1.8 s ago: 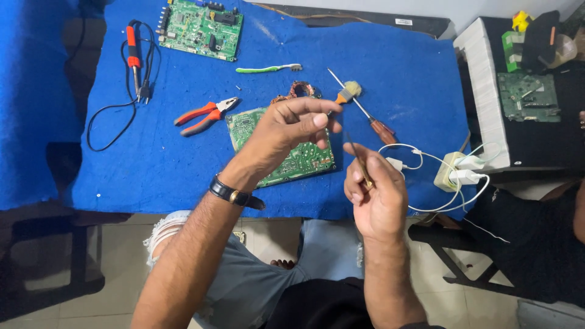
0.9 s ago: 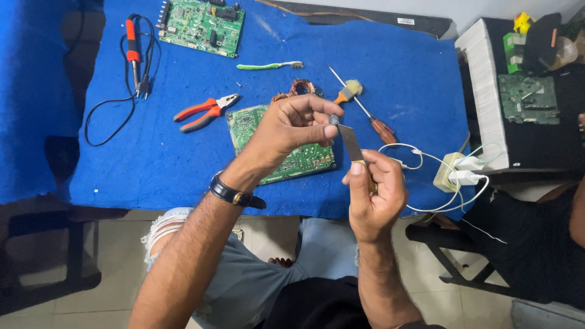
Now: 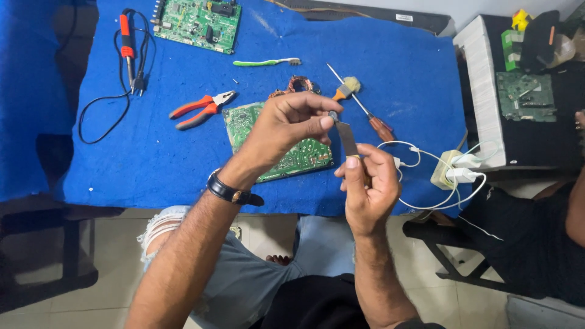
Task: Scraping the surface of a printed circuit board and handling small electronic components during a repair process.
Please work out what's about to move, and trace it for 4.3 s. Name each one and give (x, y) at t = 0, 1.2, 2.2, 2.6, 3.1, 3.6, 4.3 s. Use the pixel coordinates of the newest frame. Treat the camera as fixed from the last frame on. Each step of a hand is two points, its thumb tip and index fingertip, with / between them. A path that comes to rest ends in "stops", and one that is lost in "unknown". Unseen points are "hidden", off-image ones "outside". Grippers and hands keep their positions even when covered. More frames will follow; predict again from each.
small black electronic component: (333, 115) (333, 123) (329, 125) (332, 124) (338, 122) (336, 124) (340, 136)
left hand: (336, 123)/(341, 105) (334, 129)/(336, 115) (330, 128)/(332, 118) (331, 129)/(331, 119) (335, 122)/(337, 116) (331, 123)/(335, 117) (337, 140)/(339, 128)
right hand: (353, 157)/(355, 145) (351, 156)/(348, 145) (343, 154)/(340, 143) (340, 155)/(340, 145) (342, 152)/(344, 143) (343, 151)/(343, 142) (349, 153)/(348, 143)

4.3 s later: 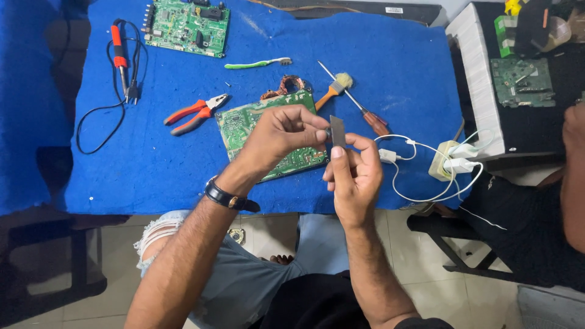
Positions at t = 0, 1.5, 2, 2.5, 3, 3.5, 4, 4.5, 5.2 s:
left hand: (326, 137)/(327, 125) (325, 133)/(322, 122) (323, 131)/(319, 122) (327, 137)/(327, 127) (326, 136)/(325, 125) (325, 140)/(323, 129) (325, 141)/(323, 131) (322, 144)/(320, 135) (330, 145)/(330, 135)

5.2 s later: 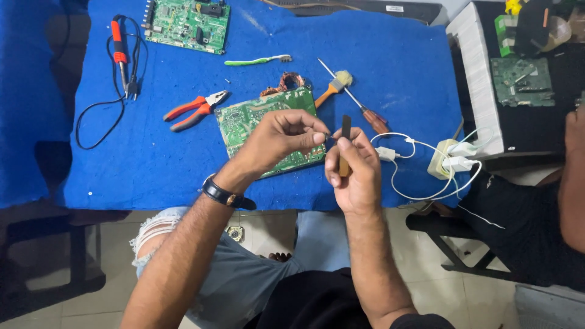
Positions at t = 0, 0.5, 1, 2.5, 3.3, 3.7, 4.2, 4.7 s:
flat metal blade with yellow grip: (346, 137) (347, 137) (343, 134) (333, 126) (331, 134) stops
small black electronic component: (328, 136) (329, 135) (325, 131) (319, 129) (311, 138) (311, 140) (312, 142) (314, 145)
left hand: (329, 140)/(330, 130) (329, 144)/(332, 131) (327, 138)/(327, 123) (318, 134)/(319, 122) (311, 139)/(310, 140) (312, 140)/(308, 143) (310, 143)/(303, 146) (313, 147)/(305, 151)
right hand: (342, 140)/(338, 136) (332, 138)/(334, 136) (330, 136)/(330, 133) (329, 129)/(326, 133) (321, 137)/(321, 139) (319, 137)/(320, 137) (320, 137)/(319, 138) (322, 140)/(319, 143)

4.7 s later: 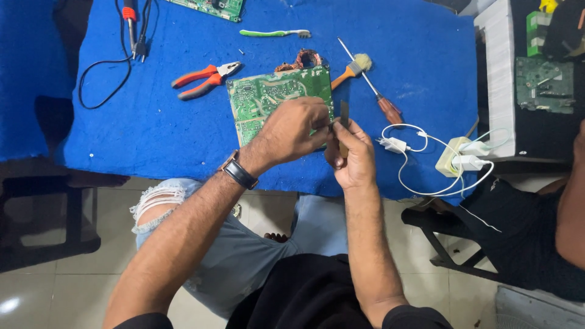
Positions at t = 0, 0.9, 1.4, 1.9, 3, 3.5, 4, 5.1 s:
flat metal blade with yellow grip: (345, 120) (340, 120) (348, 118) (343, 119) (364, 123) (360, 127) (360, 137) (351, 137)
small black electronic component: (331, 126) (331, 125) (332, 125) hidden (342, 107) (345, 123) (349, 134) (342, 131)
left hand: (330, 128)/(320, 132) (331, 131)/(321, 129) (328, 128)/(323, 130) (324, 130)/(317, 133) (342, 111)/(341, 106) (345, 123)/(340, 113) (352, 144)/(356, 125) (344, 139)/(344, 129)
right hand: (338, 122)/(334, 125) (337, 121)/(331, 130) (341, 120)/(335, 124) (334, 121)/(330, 125) (371, 120)/(360, 116) (358, 131)/(351, 135) (325, 144)/(351, 140) (331, 134)/(340, 141)

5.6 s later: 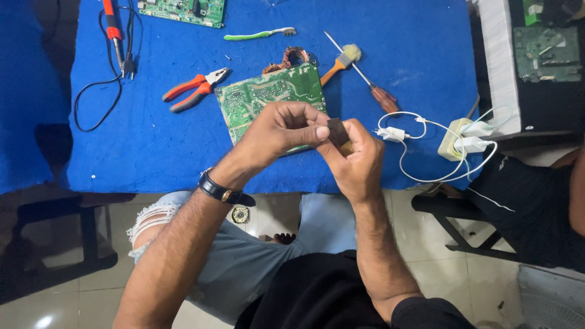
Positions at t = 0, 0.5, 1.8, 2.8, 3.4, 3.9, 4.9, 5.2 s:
flat metal blade with yellow grip: (339, 134) (340, 136) (342, 138) (338, 134) (341, 134) (347, 132) (346, 125) (346, 125)
small black electronic component: (327, 127) (329, 128) (333, 131) (333, 137) (334, 138) (335, 134) (336, 127) (335, 127)
left hand: (328, 136)/(329, 125) (332, 135)/(334, 124) (338, 138)/(339, 124) (334, 145)/(338, 134) (341, 152)/(339, 136) (340, 144)/(335, 131) (339, 135)/(337, 124) (340, 135)/(340, 123)
right hand: (320, 132)/(329, 143) (322, 131)/(332, 147) (325, 131)/(335, 149) (338, 135)/(332, 154) (341, 134)/(338, 157) (346, 136)/(339, 154) (350, 129)/(335, 141) (347, 130)/(333, 140)

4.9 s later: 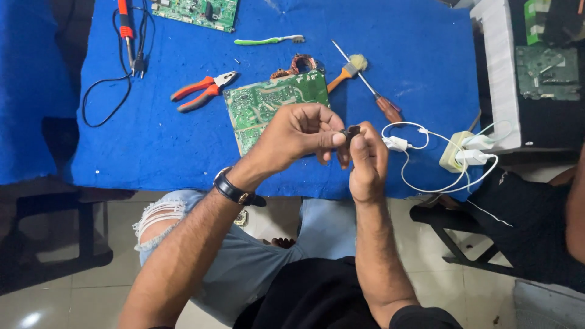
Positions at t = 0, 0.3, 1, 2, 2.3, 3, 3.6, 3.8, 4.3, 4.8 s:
flat metal blade with yellow grip: (354, 132) (354, 132) (355, 134) (340, 139) (366, 136) (352, 140) (365, 130) (359, 131) (352, 135) (348, 134)
small black electronic component: (345, 133) (344, 133) (341, 133) (320, 108) (331, 115) (334, 114) (327, 116) (325, 118) (329, 121) (329, 120)
left hand: (348, 141)/(346, 131) (349, 142)/(348, 130) (343, 136)/(337, 131) (316, 111)/(328, 108) (327, 116)/(334, 114) (328, 114)/(336, 109) (320, 107)/(338, 117) (320, 108)/(335, 120) (324, 121)/(337, 112) (329, 127)/(336, 105)
right hand: (358, 136)/(342, 148) (354, 137)/(339, 146) (352, 135)/(346, 151) (323, 141)/(327, 135) (342, 129)/(353, 116) (331, 121)/(339, 113) (369, 135)/(352, 134) (363, 138)/(351, 133) (343, 138)/(340, 136) (340, 138)/(337, 136)

